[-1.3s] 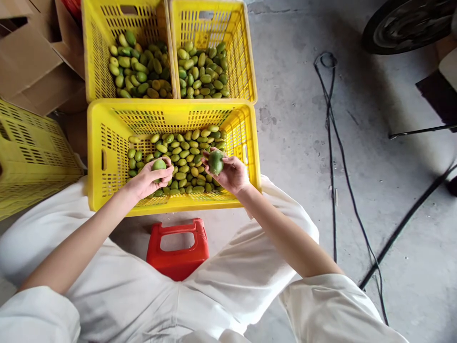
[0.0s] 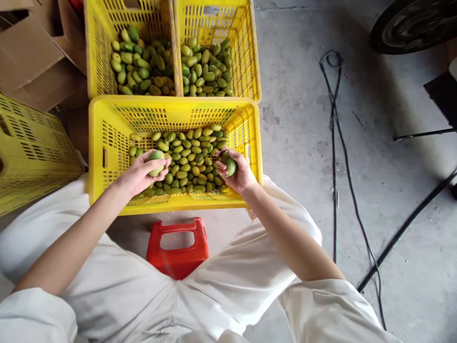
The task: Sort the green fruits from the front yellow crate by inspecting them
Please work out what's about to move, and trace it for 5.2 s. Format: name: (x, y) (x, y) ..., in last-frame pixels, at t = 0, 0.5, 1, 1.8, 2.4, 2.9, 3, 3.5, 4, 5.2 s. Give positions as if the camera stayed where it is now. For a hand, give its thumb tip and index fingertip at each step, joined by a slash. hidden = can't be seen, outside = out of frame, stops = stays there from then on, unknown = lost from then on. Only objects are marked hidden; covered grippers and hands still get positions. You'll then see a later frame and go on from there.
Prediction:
dark green mango: (228, 164) (225, 158) (232, 164) (230, 166) (224, 153) (230, 165) (229, 166) (224, 153) (226, 161) (225, 164)
left hand: (170, 164)/(163, 160) (164, 152)/(166, 151) (164, 147)/(155, 155) (163, 147)/(152, 156) (159, 146)/(164, 146) (170, 155)/(164, 162) (164, 143)/(162, 160) (163, 148)/(169, 151) (161, 158)/(162, 164) (170, 156)/(173, 156)

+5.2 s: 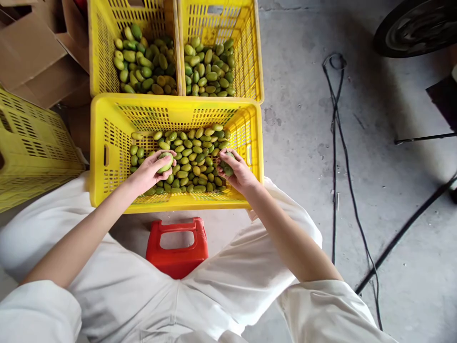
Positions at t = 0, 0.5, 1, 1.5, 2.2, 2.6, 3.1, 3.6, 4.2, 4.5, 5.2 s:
light green mango: (165, 162) (160, 159) (165, 163) (157, 160) (166, 161) (158, 161) (163, 162) (160, 151) (160, 161) (167, 156) (167, 158)
dark green mango: (227, 165) (226, 161) (230, 161) (227, 166) (227, 161) (228, 164) (226, 165) (224, 158) (225, 166) (221, 159) (218, 158)
left hand: (172, 155)/(175, 156) (172, 161)/(170, 149) (168, 147)/(173, 155) (169, 157)/(163, 153) (177, 160)/(169, 154) (167, 141)/(167, 155) (179, 164)/(165, 157) (169, 149)/(164, 143) (168, 143)/(168, 155) (171, 148)/(171, 149) (172, 152)/(169, 150)
right hand: (219, 154)/(223, 154) (217, 157)/(220, 154) (228, 144)/(224, 151) (220, 157)/(219, 157) (221, 157)/(228, 152) (225, 148)/(220, 153) (220, 155)/(222, 155) (230, 149)/(225, 146) (222, 153)/(223, 154) stops

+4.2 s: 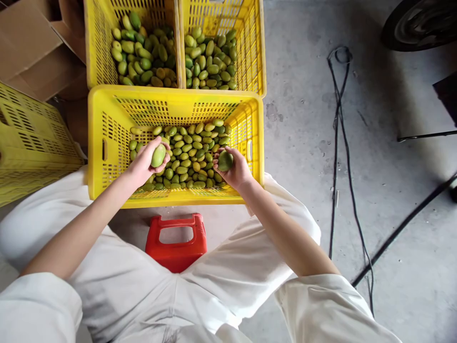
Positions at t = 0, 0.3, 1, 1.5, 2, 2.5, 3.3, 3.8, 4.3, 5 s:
light green mango: (159, 155) (165, 150) (166, 151) (159, 156) (167, 151) (152, 157) (153, 154) (153, 149) (137, 147) (107, 147)
dark green mango: (225, 161) (220, 154) (218, 153) (225, 161) (216, 154) (226, 165) (227, 159) (221, 159) (227, 164) (204, 176)
left hand: (167, 137)/(167, 149) (170, 142)/(170, 142) (170, 145)/(168, 143) (169, 141)/(166, 148) (173, 150)/(166, 146) (162, 138)/(156, 146) (171, 149)/(161, 147) (151, 125)/(158, 141) (144, 123)/(139, 134) (101, 141)/(101, 134)
right hand: (222, 147)/(223, 149) (220, 147)/(221, 146) (221, 147)/(222, 147) (222, 142)/(220, 150) (217, 148)/(217, 149) (223, 149)/(226, 151) (218, 152)/(224, 147) (224, 143)/(220, 148) (220, 147)/(224, 152) (209, 168)/(205, 164)

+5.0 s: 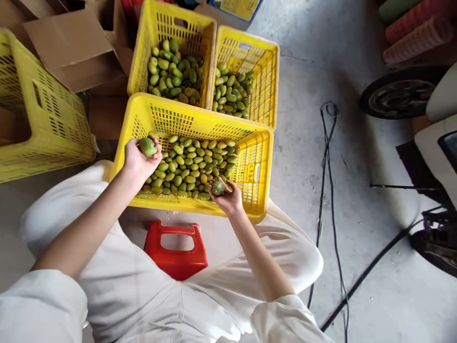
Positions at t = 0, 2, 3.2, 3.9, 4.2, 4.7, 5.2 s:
plump light green mango: hidden hidden hidden hidden hidden (173, 169) (191, 161)
small green mango: hidden hidden hidden hidden hidden (224, 177) (252, 171)
right hand: (224, 181)/(221, 177) (218, 193)/(216, 189) (223, 189)/(225, 181) (224, 191)/(225, 186) (213, 188)/(216, 188) (219, 177)/(222, 179) (255, 171)/(250, 167)

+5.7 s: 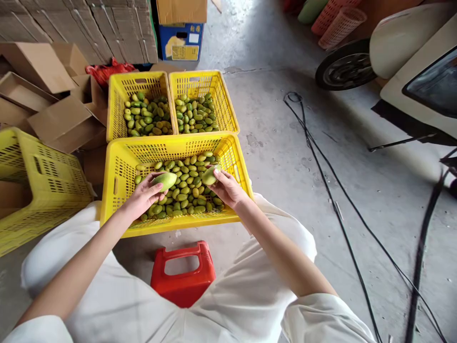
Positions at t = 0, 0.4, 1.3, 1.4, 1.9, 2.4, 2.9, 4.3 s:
plump light green mango: (165, 181) (144, 184) (150, 181) (153, 183) (152, 186) (162, 185) stops
left hand: (164, 185)/(165, 177) (142, 169)/(149, 177) (157, 178)/(155, 174) (156, 176)/(159, 173) (163, 185)/(160, 179) (166, 184)/(166, 178) (171, 182)/(171, 182) (164, 178)/(169, 182)
right hand: (212, 170)/(208, 168) (213, 165)/(206, 170) (203, 171)/(202, 168) (206, 166)/(199, 168) (202, 178)/(207, 169) (205, 175)/(205, 171) (210, 173)/(205, 176) (207, 175)/(204, 172)

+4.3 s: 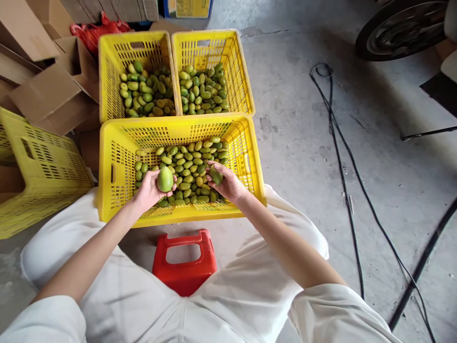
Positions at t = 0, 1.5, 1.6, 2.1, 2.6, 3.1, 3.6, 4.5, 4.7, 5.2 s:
plump light green mango: (165, 179) (159, 180) (160, 180) (165, 178) (162, 182) (166, 184) (171, 185) (147, 174) (146, 178) (160, 175)
small green mango: (216, 175) (216, 177) (216, 178) (210, 175) (215, 186) (204, 184) (206, 178) (218, 178) (222, 175) (219, 168)
left hand: (163, 169)/(169, 173) (172, 179)/(165, 174) (174, 181)/(169, 175) (168, 175)/(166, 173) (166, 173)/(166, 172) (175, 181)/(171, 175) (170, 179)/(175, 174) (146, 158)/(145, 165) (151, 160)/(149, 167) (165, 169)/(166, 167)
right hand: (213, 166)/(210, 163) (206, 174)/(208, 171) (205, 179)/(208, 173) (210, 169)/(209, 167) (211, 166)/(207, 172) (198, 186)/(198, 177) (205, 169)/(201, 170) (211, 169)/(215, 172) (214, 169)/(220, 167) (215, 163)/(220, 158)

